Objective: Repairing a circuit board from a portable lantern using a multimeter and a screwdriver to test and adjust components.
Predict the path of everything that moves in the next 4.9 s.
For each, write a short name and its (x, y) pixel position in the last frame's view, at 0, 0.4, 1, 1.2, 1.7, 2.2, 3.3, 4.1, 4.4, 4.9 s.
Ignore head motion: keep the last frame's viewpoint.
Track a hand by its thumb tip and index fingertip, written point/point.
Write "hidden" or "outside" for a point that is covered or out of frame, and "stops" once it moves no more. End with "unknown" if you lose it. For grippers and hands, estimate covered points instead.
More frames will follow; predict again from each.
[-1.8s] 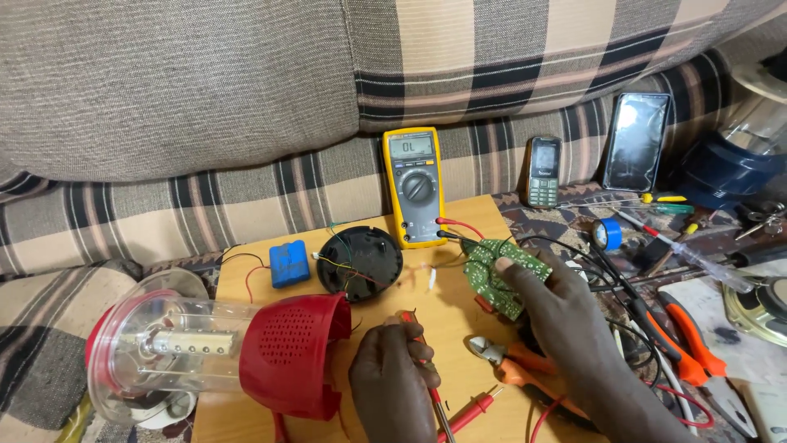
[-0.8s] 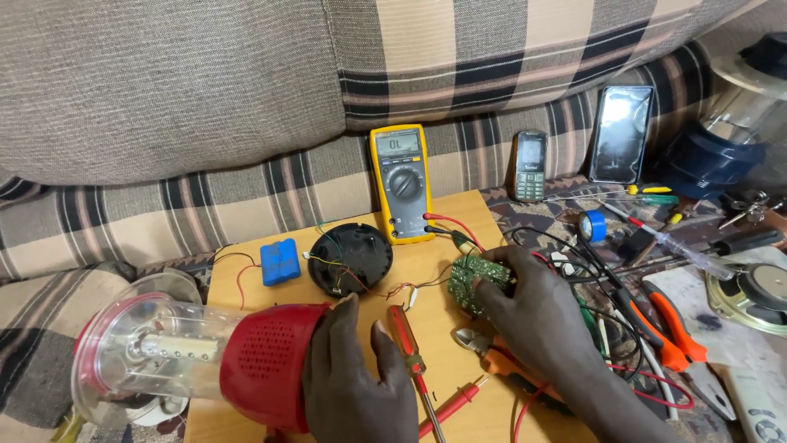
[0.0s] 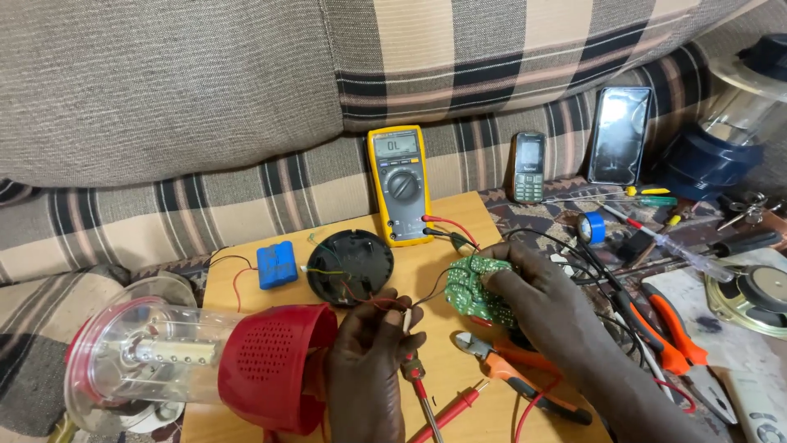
green circuit board: (477, 289) (476, 284) (468, 281) (466, 282) (461, 286) (450, 292) (445, 275) stops
left hand: (394, 317)/(388, 303) (394, 314)/(390, 297) (405, 329)/(409, 312) (407, 325)/(412, 311) (408, 317)/(416, 307) (399, 314)/(404, 302) (392, 312)/(412, 306) (403, 317)/(413, 318) (404, 317)/(410, 313) (403, 311)/(406, 303)
right hand: (490, 271)/(480, 267) (480, 277)/(476, 262) (478, 283)/(473, 270) (472, 283)/(468, 267) (465, 287)/(466, 265) (465, 291)/(459, 260) (456, 276)/(451, 278) (457, 275)/(455, 276) (464, 274)/(461, 274) (481, 277)/(477, 273)

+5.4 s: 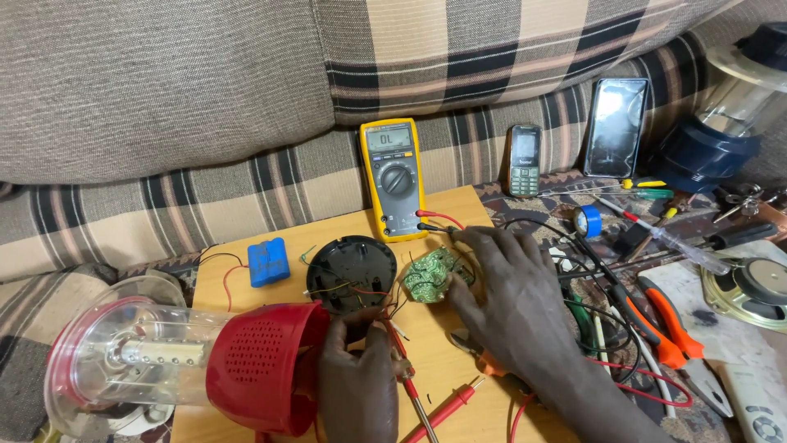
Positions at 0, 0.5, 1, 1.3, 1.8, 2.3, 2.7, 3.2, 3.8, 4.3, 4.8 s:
green circuit board: (434, 274) (435, 280) (386, 289) (386, 291) (408, 281) (400, 293) (408, 288) stops
left hand: (387, 301)/(394, 287) (389, 294)/(398, 277) (376, 293)/(399, 278) (360, 294)/(394, 277) (430, 302)/(413, 263) (444, 327)/(379, 278) (435, 323)/(391, 278) (422, 328)/(395, 282) (405, 328)/(398, 286) (402, 334)/(400, 290) (400, 331)/(402, 295)
right hand: (474, 284)/(474, 273) (461, 283)/(468, 265) (413, 310)/(409, 283) (410, 318)/(397, 300) (430, 288)/(422, 287) (426, 288)/(404, 295) (432, 280)/(438, 309) (438, 281)/(429, 311) (435, 282)/(411, 294) stops

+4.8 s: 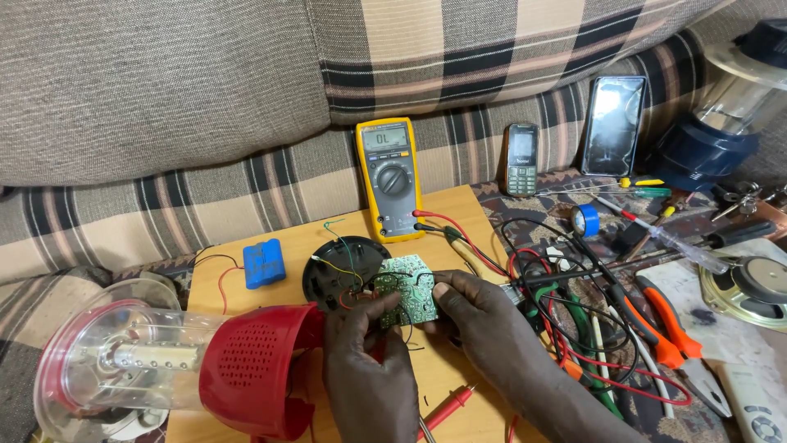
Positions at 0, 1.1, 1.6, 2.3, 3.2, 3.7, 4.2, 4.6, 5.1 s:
right hand: (434, 285)/(412, 299) (436, 288)/(440, 301) (437, 282)/(439, 292) (435, 278)/(437, 288) (440, 298)/(428, 294) stops

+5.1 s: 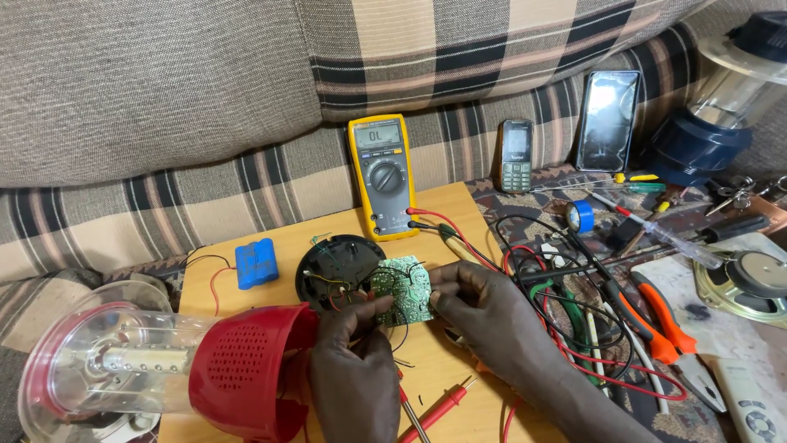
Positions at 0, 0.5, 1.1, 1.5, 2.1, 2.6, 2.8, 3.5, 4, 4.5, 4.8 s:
left hand: (380, 334)/(390, 301) (379, 335)/(390, 301) (378, 336)/(388, 299) (380, 336)/(387, 299) (381, 335)/(389, 300) (382, 334)/(389, 300) (380, 337)/(389, 300) (382, 336)/(390, 301) (380, 335)/(387, 298) (380, 339)/(386, 322) (379, 334)/(391, 313)

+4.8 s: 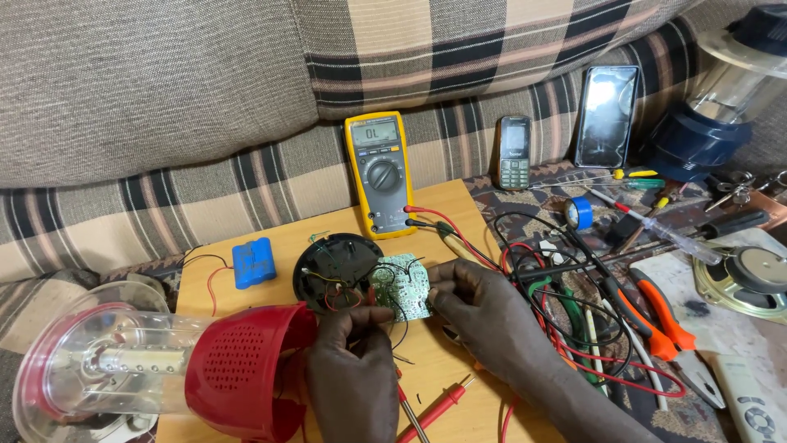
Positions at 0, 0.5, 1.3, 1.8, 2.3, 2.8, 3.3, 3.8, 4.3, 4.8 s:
left hand: (378, 333)/(390, 312) (379, 336)/(391, 311) (377, 336)/(374, 300) (378, 337)/(374, 302) (379, 335)/(375, 300) (379, 334)/(368, 289) (378, 330)/(365, 293) (381, 329)/(370, 295) (396, 328)/(382, 284) (396, 330)/(383, 283)

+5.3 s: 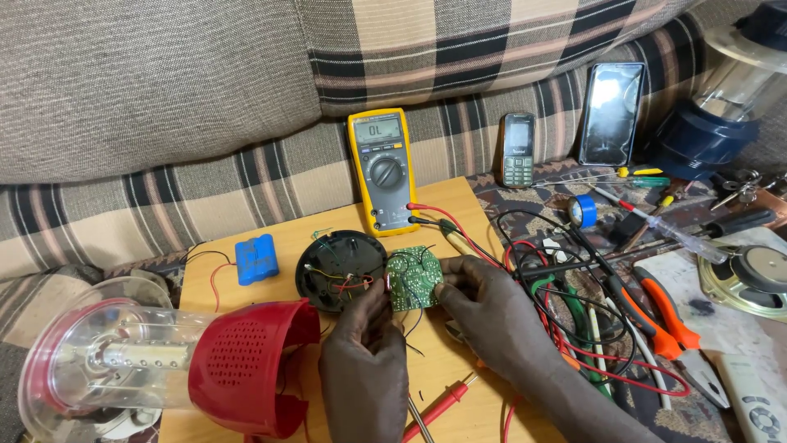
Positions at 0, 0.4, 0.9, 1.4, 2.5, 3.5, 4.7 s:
left hand: (397, 326)/(383, 279) (390, 332)/(383, 279) (399, 325)/(384, 279) (400, 324)/(383, 278) (396, 331)/(383, 276) (395, 332)/(385, 274) (402, 309)/(378, 281)

